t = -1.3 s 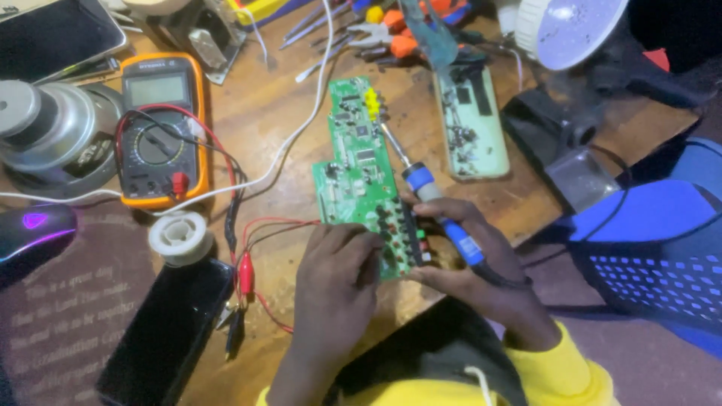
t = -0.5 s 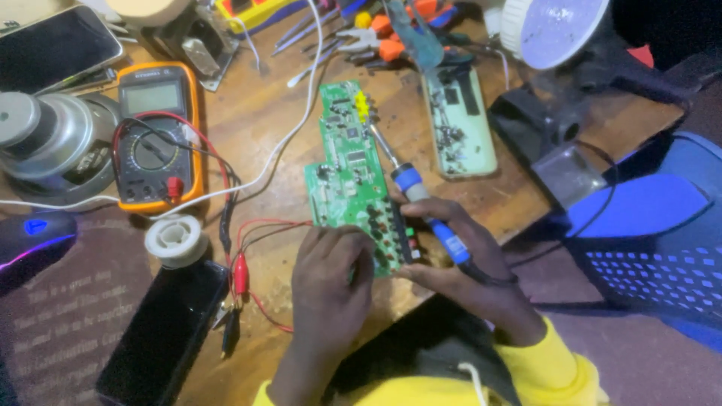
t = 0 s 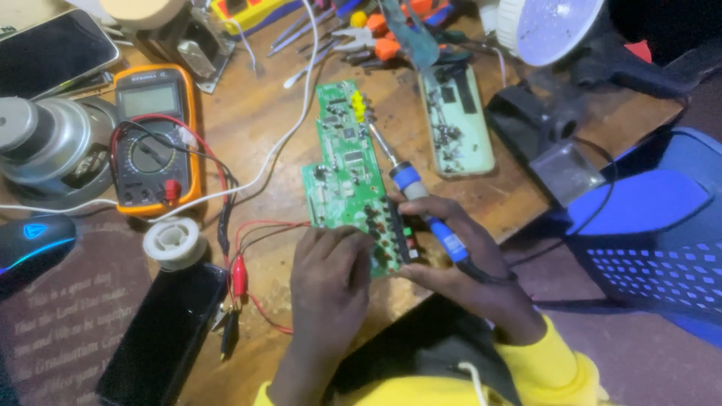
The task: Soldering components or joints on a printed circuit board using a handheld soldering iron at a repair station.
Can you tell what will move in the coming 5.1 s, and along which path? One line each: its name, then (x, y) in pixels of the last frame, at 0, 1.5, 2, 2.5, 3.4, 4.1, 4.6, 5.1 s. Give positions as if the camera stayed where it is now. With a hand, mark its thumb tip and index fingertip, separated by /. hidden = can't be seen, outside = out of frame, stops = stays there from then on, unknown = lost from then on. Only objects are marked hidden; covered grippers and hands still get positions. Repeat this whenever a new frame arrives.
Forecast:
blue and grey soldering iron: (416, 194) (417, 197) (418, 197) (417, 198) (418, 198) (411, 220) (415, 218) (420, 208)
left hand: (366, 243)/(371, 240) (365, 247)/(368, 250) (367, 246)/(374, 244) (373, 247)/(378, 238) (372, 254)/(373, 239) (382, 261)/(381, 252) (381, 259)/(379, 252) (366, 248)/(371, 240)
right hand: (397, 268)/(403, 210) (400, 271)/(404, 212) (401, 273)/(403, 213) (402, 272)/(404, 214) (401, 270)/(405, 212) (396, 263)/(419, 244) (404, 259)/(421, 245) (406, 276)/(406, 233)

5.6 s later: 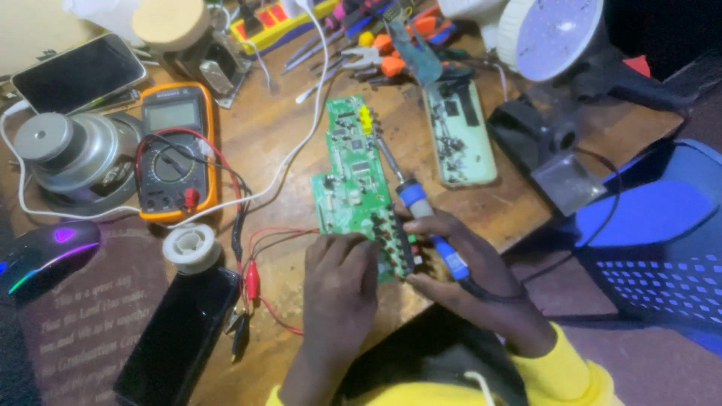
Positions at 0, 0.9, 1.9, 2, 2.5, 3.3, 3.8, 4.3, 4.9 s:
green printed circuit board: (359, 196) (360, 193) (358, 198) (357, 197) (356, 196) (362, 208) (375, 209) (359, 195) (335, 204)
blue and grey soldering iron: (422, 210) (413, 199) (416, 203) (415, 202) (413, 200) (428, 192) (453, 173) (430, 130) (419, 233)
left hand: (373, 250)/(379, 247) (367, 253)/(376, 244) (365, 254)/(371, 247) (366, 254)/(372, 245) (369, 250)/(371, 244) (363, 273)/(374, 251) (389, 282)/(389, 239) (362, 243)/(367, 212) (279, 223)/(268, 197)
right hand: (410, 278)/(405, 230) (400, 276)/(396, 216) (410, 282)/(409, 230) (406, 281)/(409, 226) (393, 283)/(408, 225) (403, 295)/(433, 218) (428, 285)/(466, 196) (413, 246)/(431, 152) (449, 243)/(418, 212)

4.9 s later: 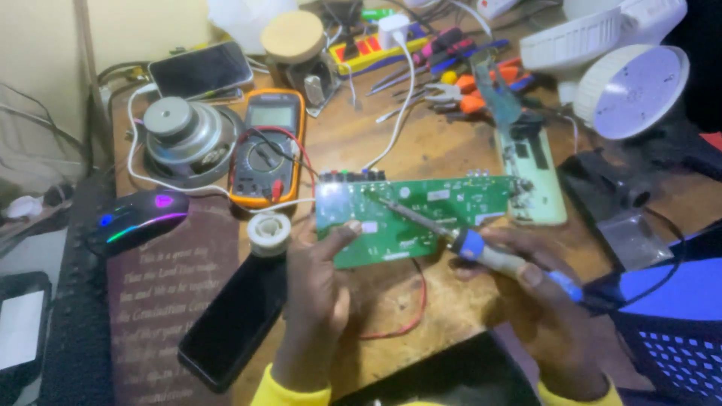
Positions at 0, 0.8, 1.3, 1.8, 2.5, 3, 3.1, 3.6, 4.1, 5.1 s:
blue and grey soldering iron: (492, 256) (450, 257) (452, 252) (451, 252) (447, 265) (450, 256) (450, 258) (451, 256) (445, 262) (453, 241)
left hand: (362, 224)/(353, 199) (362, 235)/(351, 211) (359, 232)/(354, 208) (360, 231)/(355, 206) (358, 231)/(352, 210) (358, 236)/(357, 210) (358, 235)/(358, 211) (357, 237)/(355, 211) (357, 238)/(360, 217) (360, 236)/(355, 205)
right hand: (523, 270)/(492, 237) (469, 265)/(447, 239) (476, 255)/(447, 231) (477, 252)/(441, 230) (468, 275)/(446, 249) (475, 266)/(447, 238) (472, 266)/(447, 241) (472, 267)/(449, 238) (467, 277)/(446, 251) (472, 255)/(462, 232)

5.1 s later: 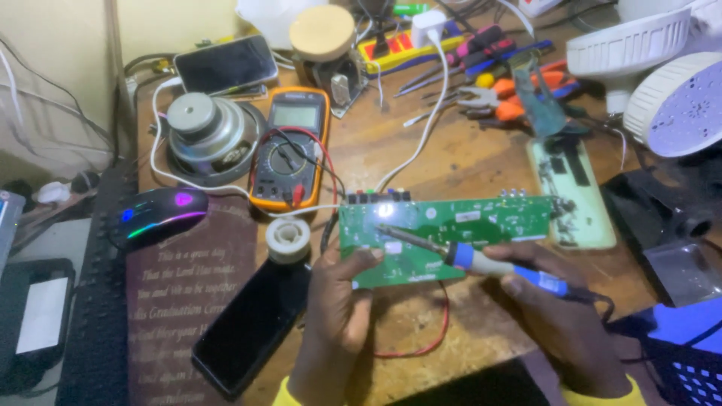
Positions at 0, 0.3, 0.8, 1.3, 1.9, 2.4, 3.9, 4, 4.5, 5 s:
left hand: (384, 253)/(379, 218) (383, 254)/(377, 217) (379, 255)/(388, 230) (384, 254)/(381, 225) (386, 252)/(386, 223) (386, 253)/(379, 217) (387, 253)/(386, 228) stops

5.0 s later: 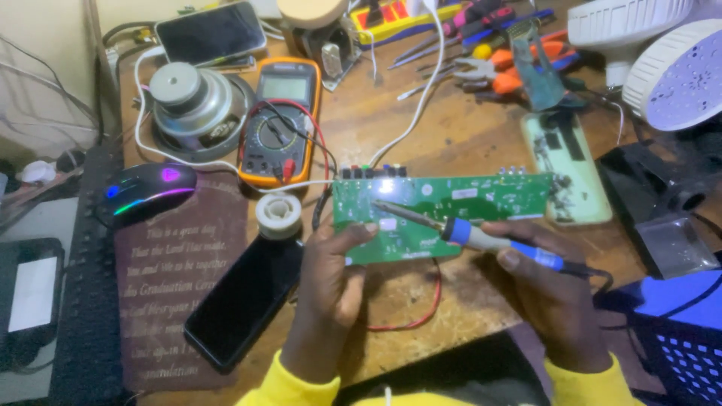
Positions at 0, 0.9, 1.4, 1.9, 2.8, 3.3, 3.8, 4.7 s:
blue and grey soldering iron: (479, 239) (529, 267) (523, 263) (476, 259) stops
left hand: (377, 225)/(376, 199) (378, 226)/(374, 201) (376, 232)/(372, 207) (377, 232)/(378, 206) (379, 237)/(378, 205) (376, 244)/(374, 211) (376, 245)/(379, 206) (375, 244)/(374, 214)
right hand: (498, 254)/(488, 228) (562, 278)/(541, 258) (549, 278)/(531, 253) (501, 273)/(484, 247) stops

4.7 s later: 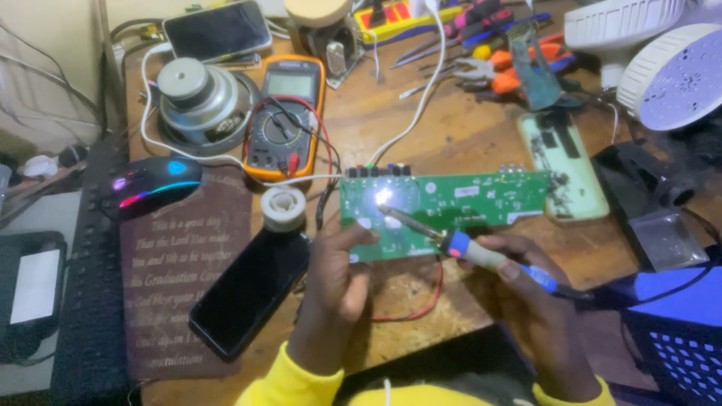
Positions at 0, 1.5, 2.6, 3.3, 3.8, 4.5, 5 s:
blue and grey soldering iron: (478, 254) (479, 250) (486, 213) (484, 217) (481, 221) (486, 218) (490, 220)
left hand: (378, 235)/(377, 206) (382, 223)/(379, 199) stops
right hand: (502, 266)/(485, 242) (500, 266)/(487, 241) (515, 213)/(489, 201) (511, 221)/(494, 202) (507, 234)/(497, 212) (516, 225)/(496, 204) (523, 223)/(500, 205)

